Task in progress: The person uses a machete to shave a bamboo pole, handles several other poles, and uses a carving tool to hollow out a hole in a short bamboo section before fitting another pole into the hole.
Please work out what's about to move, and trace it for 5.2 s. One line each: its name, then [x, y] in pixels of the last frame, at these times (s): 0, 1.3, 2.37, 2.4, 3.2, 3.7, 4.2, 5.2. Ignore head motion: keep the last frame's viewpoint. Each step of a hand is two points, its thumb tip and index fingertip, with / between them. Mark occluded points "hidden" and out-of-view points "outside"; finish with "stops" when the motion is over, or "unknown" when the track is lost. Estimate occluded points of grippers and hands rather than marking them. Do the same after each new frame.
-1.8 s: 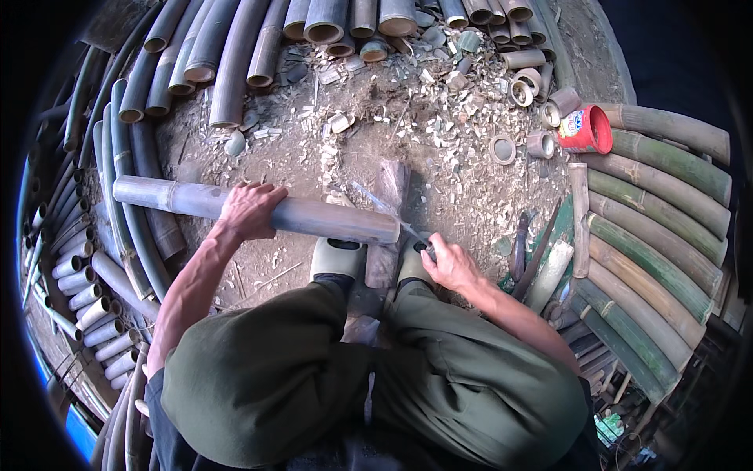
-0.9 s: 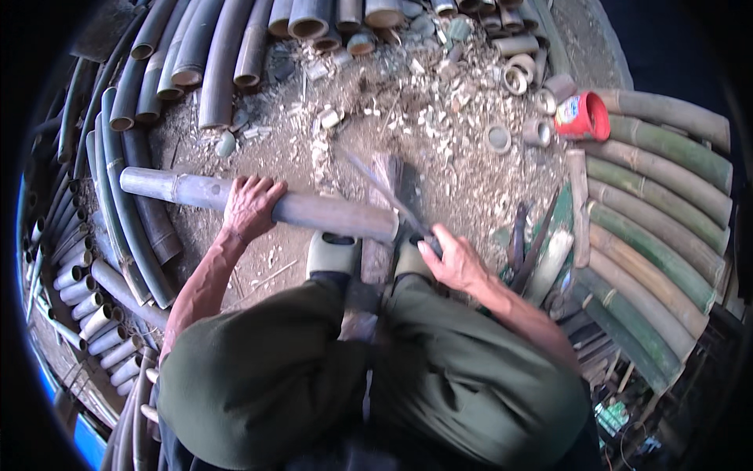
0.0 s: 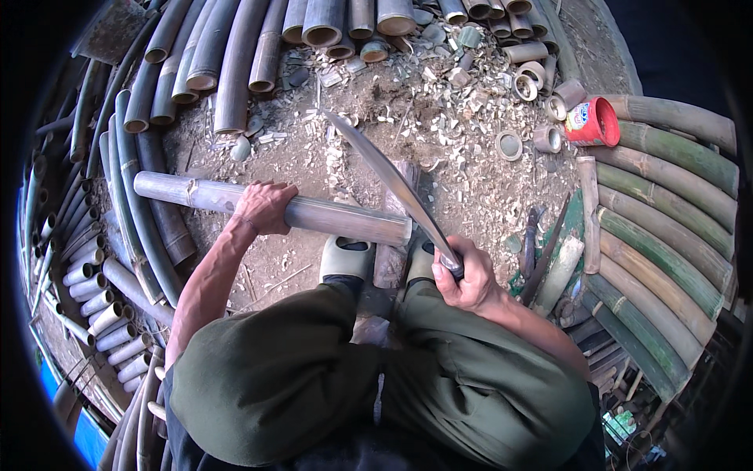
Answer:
grey bamboo pole with a node: [273, 208] [281, 203] [268, 222] [270, 221] [273, 211] [279, 201] [284, 201] [447, 131]
machete: [398, 188] [413, 211] [385, 191] [388, 185] [432, 190] [416, 211] [404, 211] [575, 222]
left hand: [282, 223]/[290, 198] [289, 212]/[299, 189] [280, 232]/[283, 209] [281, 233]/[284, 210] [283, 224]/[289, 197] [287, 203]/[295, 183] [288, 220]/[297, 189] [402, 218]/[387, 126]
right hand: [433, 264]/[441, 243] [438, 245]/[450, 242] [425, 256]/[435, 244] [422, 261]/[431, 244] [432, 245]/[439, 230] [440, 242]/[449, 239] [440, 251]/[447, 240] [553, 272]/[550, 277]

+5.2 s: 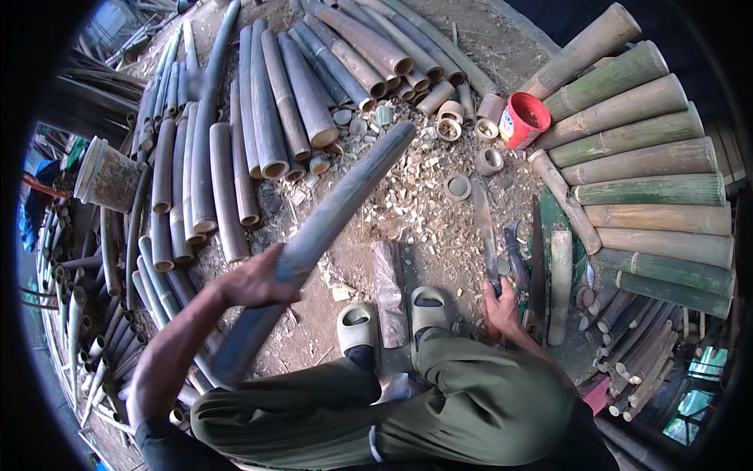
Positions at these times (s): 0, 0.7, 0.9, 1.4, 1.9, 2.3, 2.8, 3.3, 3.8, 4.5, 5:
grey bamboo pole with a node: [312, 245] [391, 301] [382, 308] [384, 294] [380, 298] [380, 297] [367, 298] [371, 297] [374, 293] [367, 296] [365, 295]
machete: [486, 235] [410, 248] [394, 266] [352, 313] [351, 334] [387, 288] [380, 275] [388, 261] [378, 242] [369, 283] [366, 301]
left hand: [296, 299]/[287, 254] [351, 365]/[400, 367] [346, 368]/[394, 370] [349, 352]/[394, 361] [350, 353]/[393, 359] [344, 356]/[386, 361] [327, 352]/[380, 358] [336, 353]/[383, 362] [338, 349]/[385, 359] [331, 352]/[378, 360] [329, 347]/[381, 357]
right hand: [483, 285]/[487, 289] [427, 307]/[435, 299] [416, 324]/[423, 318] [412, 314]/[422, 307] [403, 314]/[410, 308] [414, 303]/[420, 298] [396, 306]/[406, 303] [409, 286]/[416, 285] [411, 285]/[419, 282] [398, 298]/[406, 293] [394, 302]/[400, 296]

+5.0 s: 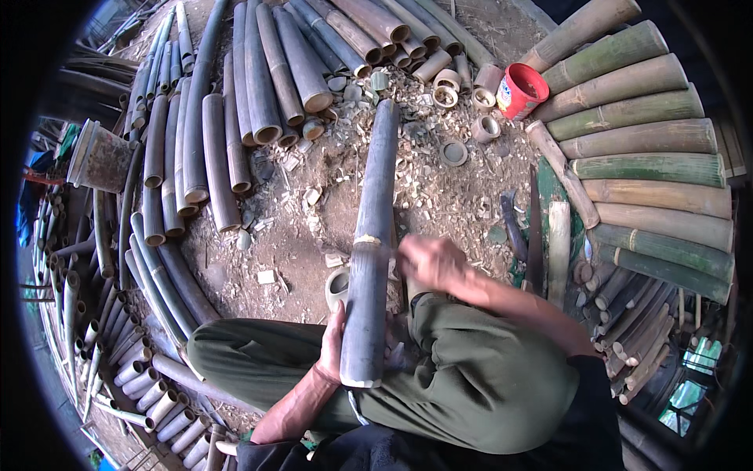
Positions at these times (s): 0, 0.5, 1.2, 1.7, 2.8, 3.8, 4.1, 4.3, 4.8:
grey bamboo pole with a node: [371, 244] [378, 242] [376, 241] [378, 237] [377, 239] [377, 233] [381, 232] [378, 232] [371, 224]
machete: [371, 252] [356, 266] [354, 264] [362, 236] [375, 232] [357, 229] [361, 233] [337, 328] [362, 234]
left hand: [329, 300]/[385, 313] [341, 297]/[394, 309] [340, 296]/[390, 306] [337, 290]/[387, 301] [342, 294]/[390, 308] [334, 298]/[385, 305] [341, 295]/[389, 304] [335, 294]/[383, 300] [328, 292]/[375, 301]
right hand: [401, 254]/[407, 247] [405, 259]/[413, 254] [402, 264]/[409, 262] [412, 264]/[417, 258] [410, 252]/[418, 248] [410, 250]/[421, 247] [413, 241]/[421, 240] [394, 291]/[405, 282] [406, 254]/[411, 248]

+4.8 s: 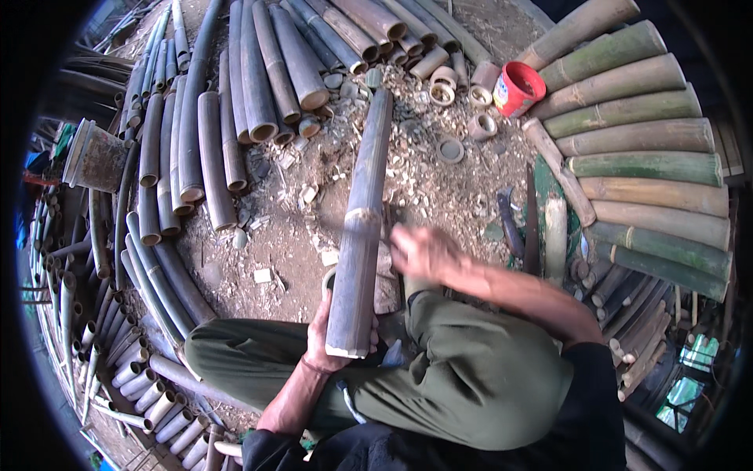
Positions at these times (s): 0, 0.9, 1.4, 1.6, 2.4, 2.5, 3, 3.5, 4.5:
grey bamboo pole with a node: [362, 221] [378, 236] [156, 293] [156, 341] [162, 306] stops
machete: [353, 231] [436, 175] [451, 245] [428, 248] [444, 209] [444, 209] [444, 209] [444, 209] [509, 161]
wooden chopping block: [386, 280] [386, 280] [386, 280] [386, 280] [307, 278] [307, 262] [408, 127] [347, 194] [387, 175]
left hand: [320, 290]/[368, 299] [307, 350]/[332, 332] [167, 428]/[143, 405] [178, 403]/[162, 393] [188, 234]/[179, 213] [217, 216]/[210, 193] [260, 229]/[257, 214] [340, 191]/[334, 154] [305, 189]/[300, 160]
right hand: [398, 251]/[404, 245] [427, 215]/[433, 219] [448, 306]/[462, 281] [386, 287]/[400, 262] [314, 282]/[303, 249] [312, 258]/[308, 225] [394, 128]/[405, 108] [405, 177]/[406, 149] [539, 182]/[543, 160]

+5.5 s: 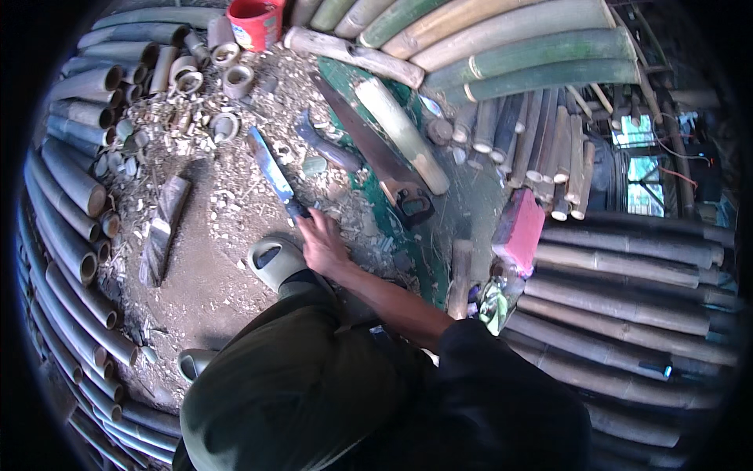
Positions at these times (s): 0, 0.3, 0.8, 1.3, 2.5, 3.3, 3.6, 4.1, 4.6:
grey bamboo pole with a node: [173, 459] [173, 459] [173, 459] [173, 459] [173, 459] [173, 459] [173, 459] outside outside
machete: [280, 183] [207, 395] stops
short pale bamboo piece: [402, 134] [445, 147] [354, 162] [240, 193] stops
brown bamboo pole with a node: hidden hidden outside outside [143, 416] [59, 299] stops
short brown bamboo section: [92, 327] [92, 327] [92, 327] [92, 327] [92, 327] [124, 338] [110, 341] [169, 323] [171, 340]
left hand: [246, 387]/[242, 383] [266, 416]/[263, 413] outside outside outside [137, 463]/[134, 435] outside/[156, 469] outside unknown
right hand: [307, 240]/[301, 215] [446, 221]/[467, 199] [311, 361]/[312, 328] [253, 394]/[243, 367] [230, 348]/[227, 321] [152, 314]/[139, 282] [138, 460]/[114, 427] [167, 433]/[145, 401] [150, 394]/[129, 367]

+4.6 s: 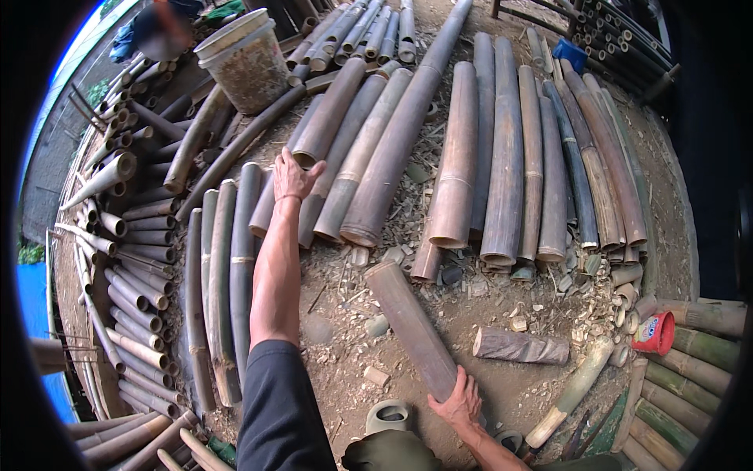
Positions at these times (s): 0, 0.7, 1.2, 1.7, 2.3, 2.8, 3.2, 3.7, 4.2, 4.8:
short brown bamboo section: [415, 336] [423, 343] [392, 409] [369, 415] [348, 440] [329, 457] [361, 452] [368, 442] [489, 343] hidden
short brown bamboo section: [329, 112] [303, 287] [336, 414] [336, 415] [311, 425] [291, 416] [335, 430] [343, 417] [272, 394] [636, 396]
left hand: [324, 166]/[284, 149] [281, 371]/[328, 356] outside/[348, 470] outside outside outside outside outside outside unknown
right hand: [432, 398]/[463, 366] [444, 412]/[472, 379] outside/[399, 463] outside/[374, 465] outside outside outside outside [463, 433]/[520, 382] unknown

